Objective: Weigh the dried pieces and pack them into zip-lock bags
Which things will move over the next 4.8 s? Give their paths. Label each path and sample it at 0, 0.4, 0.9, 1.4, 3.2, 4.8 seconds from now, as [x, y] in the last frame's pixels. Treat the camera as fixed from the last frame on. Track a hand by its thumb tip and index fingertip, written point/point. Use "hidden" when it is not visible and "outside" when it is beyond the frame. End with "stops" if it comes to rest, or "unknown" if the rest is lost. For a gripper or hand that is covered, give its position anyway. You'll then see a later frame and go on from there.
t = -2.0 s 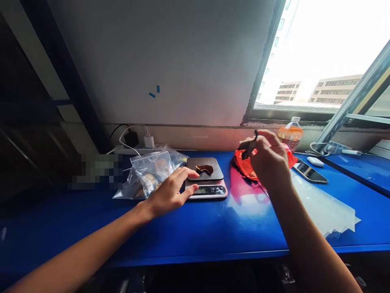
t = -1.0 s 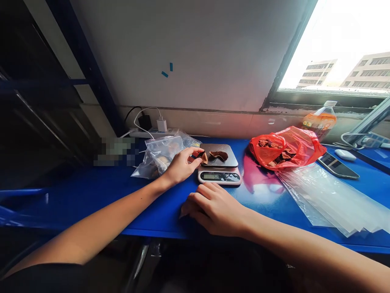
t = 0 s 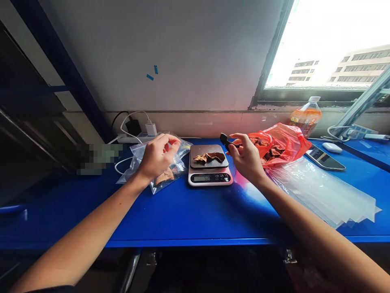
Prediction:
small dark dried peel: [225, 141] [203, 156] [204, 160] [205, 160] [284, 132] [278, 130]
left hand: [179, 145]/[181, 146] [200, 167]/[199, 155] [200, 163]/[199, 161] [199, 165]/[200, 163] [200, 172]/[203, 167] [193, 166]/[197, 162]
right hand: [230, 146]/[229, 140] [220, 161]/[211, 163] [217, 164]/[207, 157] [220, 167]/[209, 168] [283, 141]/[280, 143] [286, 131]/[275, 121]

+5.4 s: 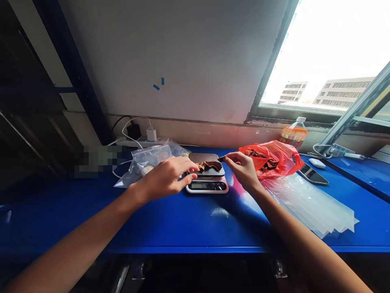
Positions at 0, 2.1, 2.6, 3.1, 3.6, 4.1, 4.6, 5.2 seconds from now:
clear zip-lock bag: hidden hidden [206, 219] [213, 225] [222, 226] [214, 227] [211, 233] [209, 228]
small dark dried peel: [222, 159] [210, 160] stops
left hand: [194, 176]/[198, 173] [192, 170]/[196, 172] [195, 166]/[198, 175] [200, 182]/[201, 179] [198, 198]/[206, 182] [197, 193]/[202, 181] [197, 191]/[191, 196] [195, 183]/[194, 186]

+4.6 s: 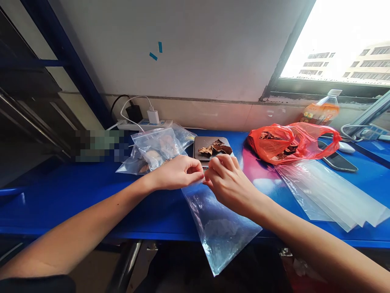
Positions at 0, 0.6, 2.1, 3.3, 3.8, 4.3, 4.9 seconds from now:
clear zip-lock bag: [219, 221] [217, 216] [223, 220] [192, 212] [193, 215] [181, 229] [182, 231]
large curved dark dried peel: [222, 149] [222, 149] [222, 149] [220, 165] [220, 180] [191, 237] [193, 237]
left hand: [204, 177]/[197, 182] [201, 169]/[200, 172] [207, 177]/[203, 182] [202, 156]/[201, 162] [203, 156]/[201, 162] [199, 169]/[193, 175] [198, 171]/[193, 176]
right hand: [207, 179]/[208, 178] [203, 187]/[205, 184] [229, 149]/[230, 144] [228, 153]/[223, 156] [224, 160]/[220, 163] [209, 155]/[205, 151] [215, 158]/[210, 157]

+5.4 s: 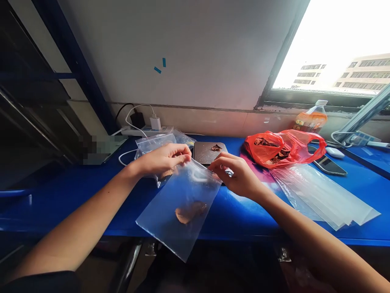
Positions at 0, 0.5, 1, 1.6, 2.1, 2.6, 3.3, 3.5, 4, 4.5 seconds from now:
clear zip-lock bag: [180, 207] [177, 214] [178, 217] [179, 224] [188, 207] [186, 211] [187, 191] [196, 162] [200, 175] [211, 166]
large curved dark dried peel: [191, 213] [188, 219] [187, 223] [184, 230] [192, 223] [193, 226] [194, 209] [205, 180] [208, 194] [219, 187]
tan and brown dried peel: [214, 173] [220, 173] [225, 172] [207, 192] [210, 199] [209, 202] [206, 187] [203, 156] [211, 170] [213, 175]
small dark dried peel: [216, 147] [216, 147] [216, 147] [216, 147] [214, 147] [221, 152] [207, 176] hidden hidden hidden
left hand: [192, 160]/[188, 164] [193, 165]/[187, 169] [193, 167]/[190, 172] [198, 171]/[195, 177] [197, 157]/[196, 163] [199, 160]/[197, 166] [194, 146]/[191, 151] [178, 131]/[177, 134] [188, 142]/[189, 133] [191, 144]/[191, 136]

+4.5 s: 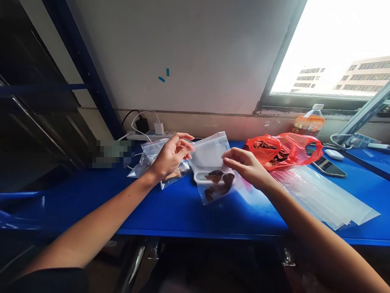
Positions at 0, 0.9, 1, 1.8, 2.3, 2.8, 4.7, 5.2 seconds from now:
clear zip-lock bag: [212, 168] [220, 189] [227, 195] [226, 199] [228, 196] [222, 179] [169, 152] [166, 152]
large curved dark dried peel: [220, 188] [222, 208] [227, 213] [230, 216] [229, 214] [217, 201] hidden hidden
tan and brown dried peel: [214, 177] [208, 199] [212, 204] [215, 204] [213, 202] [202, 187] hidden hidden
left hand: [193, 147]/[193, 140] [199, 160]/[199, 152] [203, 166]/[205, 160] [209, 170]/[209, 173] [207, 164]/[207, 167] [196, 151]/[196, 154] [173, 148]/[173, 143] [172, 150]/[174, 145]
right hand: [223, 159]/[223, 163] [219, 161]/[218, 146] [215, 167]/[209, 155] [216, 169]/[210, 159] [220, 166]/[214, 157] [234, 156]/[231, 145] unknown

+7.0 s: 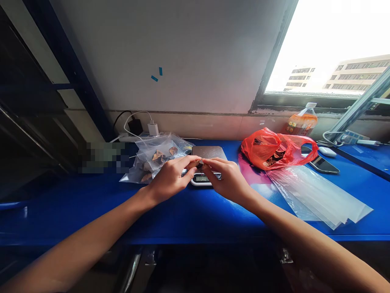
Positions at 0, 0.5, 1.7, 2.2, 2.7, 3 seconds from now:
curled pale dried peel: [200, 164] [199, 168] [200, 155] [206, 153] stops
left hand: [196, 168]/[202, 161] [196, 168]/[203, 164] [196, 154]/[199, 153] [199, 156]/[196, 149] [188, 150]/[189, 145] [180, 162]/[182, 153]
right hand: [205, 168]/[198, 165] [203, 172]/[198, 172] [240, 149]/[232, 139] [313, 126]/[309, 119] unknown

